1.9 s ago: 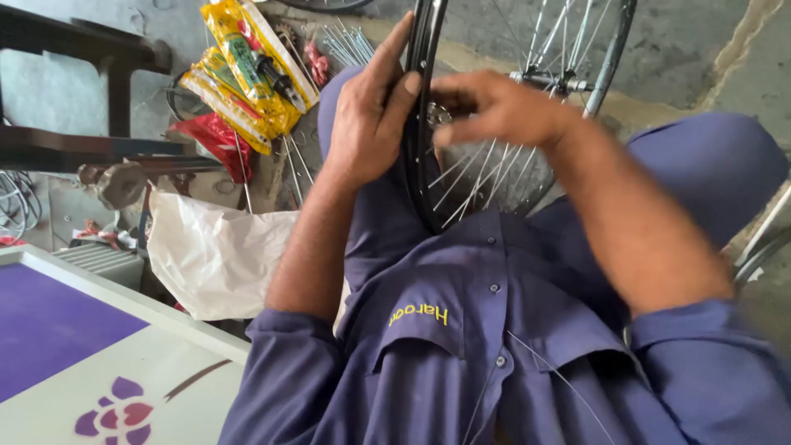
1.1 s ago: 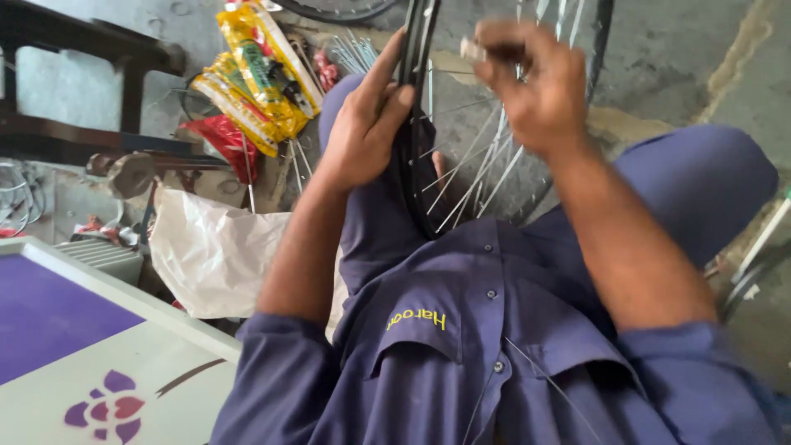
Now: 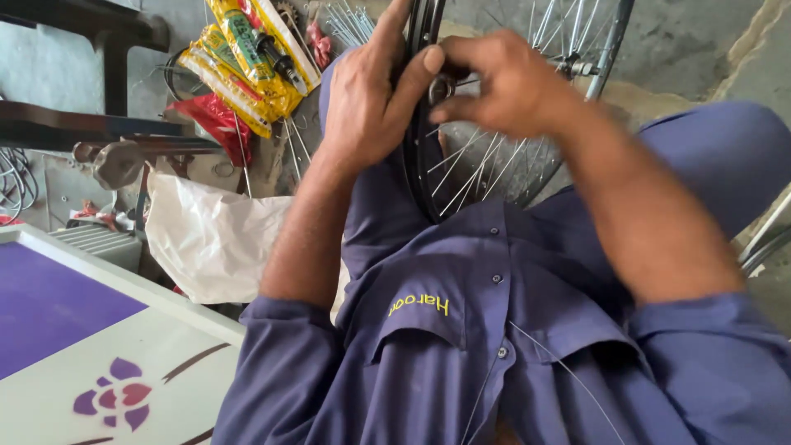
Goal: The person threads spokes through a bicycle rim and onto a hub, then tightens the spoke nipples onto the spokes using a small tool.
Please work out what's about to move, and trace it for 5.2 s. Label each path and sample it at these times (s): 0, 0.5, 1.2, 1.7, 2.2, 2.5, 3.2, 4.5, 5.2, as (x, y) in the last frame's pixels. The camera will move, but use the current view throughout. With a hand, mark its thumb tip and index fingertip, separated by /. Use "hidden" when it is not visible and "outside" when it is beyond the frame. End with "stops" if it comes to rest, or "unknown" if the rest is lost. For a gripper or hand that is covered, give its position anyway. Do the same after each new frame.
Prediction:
black-rimmed spoked bicycle wheel: (525, 67) (519, 71) (515, 68) (546, 45) (511, 61) (508, 76) (524, 75) (539, 51) (520, 64)
small round metal spoke wrench: (439, 90) (435, 92) (429, 93) (459, 64) (422, 77) (428, 89) (447, 93) (451, 85) (426, 81)
left hand: (435, 59)/outside (438, 68)/(411, 1) (423, 64)/outside (424, 146)/(424, 105) (400, 81)/(391, 40) (404, 78)/(394, 37) (424, 85)/(419, 34) (423, 160)/(417, 112) (401, 89)/(392, 37)
right hand: (438, 121)/(441, 79) (426, 101)/(430, 78) (433, 116)/(434, 88) (456, 94)/(463, 38) (432, 77)/(427, 63) (428, 113)/(436, 78) (442, 116)/(454, 84) (452, 79)/(448, 68) (421, 99)/(414, 78)

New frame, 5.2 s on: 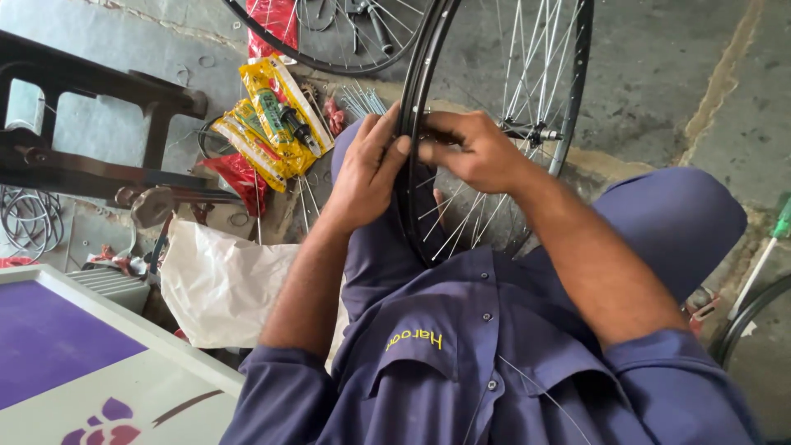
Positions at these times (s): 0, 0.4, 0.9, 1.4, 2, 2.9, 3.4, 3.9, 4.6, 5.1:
black-rimmed spoked bicycle wheel: (504, 126) (496, 133) (491, 131) (501, 129) (493, 117) (483, 115) (491, 122) (494, 120) (488, 117) (488, 117)
small round metal spoke wrench: (425, 138) (428, 156) (437, 141) (441, 152) (457, 84) (426, 134) (427, 134) (430, 130) (479, 63) (430, 123)
left hand: (404, 144)/(397, 104) (408, 148)/(402, 108) (419, 132)/(412, 94) (419, 140)/(413, 95) (404, 170)/(406, 142) (406, 126)/(397, 86) (405, 132)/(397, 96) (407, 131)/(403, 92) (407, 153)/(403, 120) (408, 119)/(400, 83)
right hand: (422, 153)/(416, 136) (424, 185)/(426, 151) (426, 155)/(440, 135) (435, 166)/(422, 141) (465, 75)/(460, 71) (417, 134)/(429, 124) (417, 158)/(423, 118) (427, 147)/(418, 114) (482, 72)/(481, 67) (435, 131)/(430, 112)

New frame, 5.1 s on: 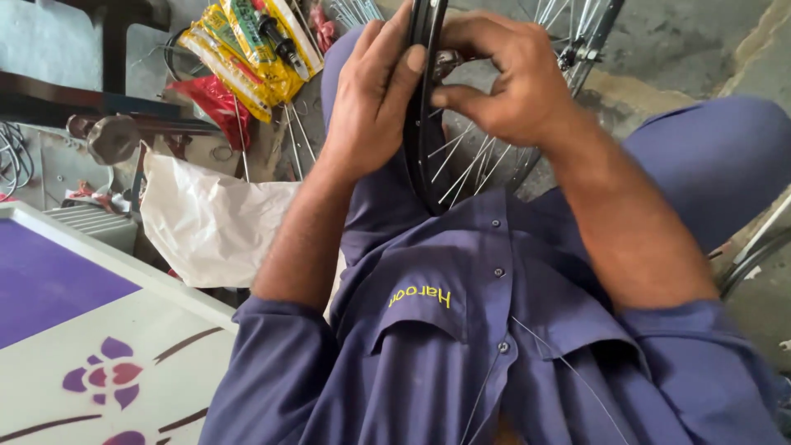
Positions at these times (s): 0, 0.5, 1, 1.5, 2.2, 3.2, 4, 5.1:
black-rimmed spoked bicycle wheel: (519, 54) (524, 63) (512, 30) (511, 61) (510, 57) (523, 34) outside outside
small round metal spoke wrench: (446, 61) (455, 78) (457, 23) (422, 83) (419, 76) hidden hidden outside
left hand: (419, 55)/(409, 4) (433, 67)/(423, 20) (410, 129)/(413, 91) (394, 80)/(390, 38) (395, 66)/(384, 20) (430, 3)/(425, 18) outside outside
right hand: (451, 71)/(447, 45) (458, 90)/(442, 56) (449, 53)/outside (431, 78)/(420, 62) (414, 105)/(445, 119) (536, 38)/(582, 54) outside outside

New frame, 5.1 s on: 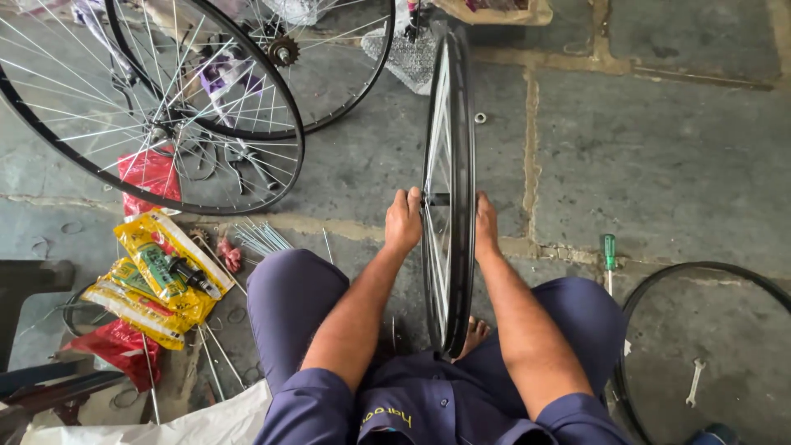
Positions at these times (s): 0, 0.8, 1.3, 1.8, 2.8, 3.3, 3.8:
black-rimmed spoked bicycle wheel: (449, 198) (470, 193) (492, 184) (536, 183) (600, 156) (609, 231) (609, 231)
small round metal spoke wrench: (480, 117) (480, 117) (480, 117) (480, 117) (480, 117) (473, 148) (467, 176)
left hand: (416, 186)/(412, 202) (411, 173)/(408, 163) (481, 251)/(461, 210) (482, 282)/(440, 235) (425, 270)/(388, 226) (427, 257)/(388, 215) (429, 245)/(424, 225)
right hand: (469, 197)/(463, 197) (460, 208)/(461, 198) (472, 213)/(464, 206) (498, 217)/(486, 202) (614, 196)/(644, 201) unknown

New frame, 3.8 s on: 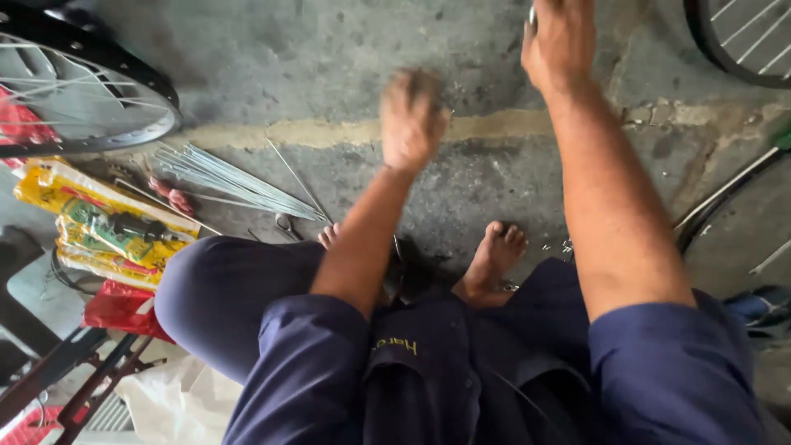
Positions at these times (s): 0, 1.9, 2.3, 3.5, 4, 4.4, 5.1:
black-rimmed spoked bicycle wheel: (68, 80) outside outside hidden (507, 418) (523, 207) (496, 218)
left hand: (445, 109)/(435, 72) outside outside unknown
right hand: (532, 32)/(538, 22) (569, 231)/(573, 225) (562, 218)/(564, 213) (661, 241)/(660, 236) outside (645, 35)/(604, 33) (636, 105)/(587, 61)

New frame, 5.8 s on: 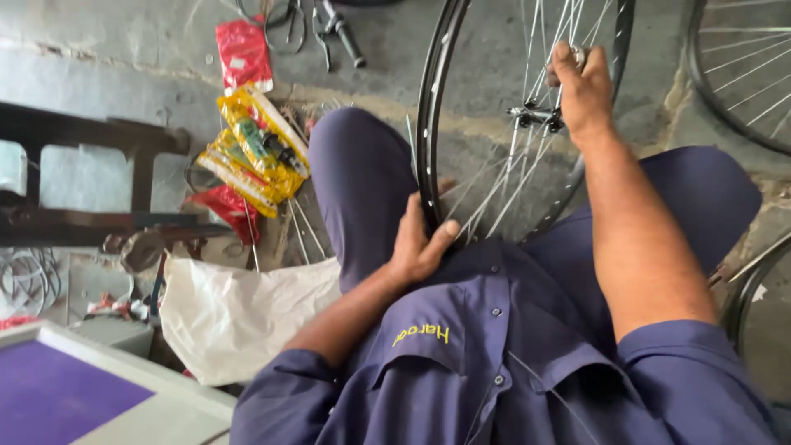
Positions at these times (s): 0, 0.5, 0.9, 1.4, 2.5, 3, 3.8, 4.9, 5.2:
small round metal spoke wrench: (577, 57) (502, 118) (435, 173) (431, 166) (425, 168) (422, 176) (418, 171) stops
black-rimmed spoked bicycle wheel: (531, 116) (509, 143) (519, 140) (519, 137) (518, 142) (519, 143) (517, 136) stops
left hand: (449, 218)/(431, 177) (396, 116)/(404, 103) (394, 179)/(387, 133) (399, 179)/(391, 133) (400, 180)/(391, 134) (397, 183)/(389, 134) stops
right hand: (559, 47)/(567, 58) (515, 107)/(533, 95) (430, 192)/(436, 171) (432, 181)/(432, 165) (419, 180)/(427, 164) (416, 181)/(417, 156) (415, 188)/(413, 160) (423, 192)/(425, 169) (423, 189)/(423, 170)

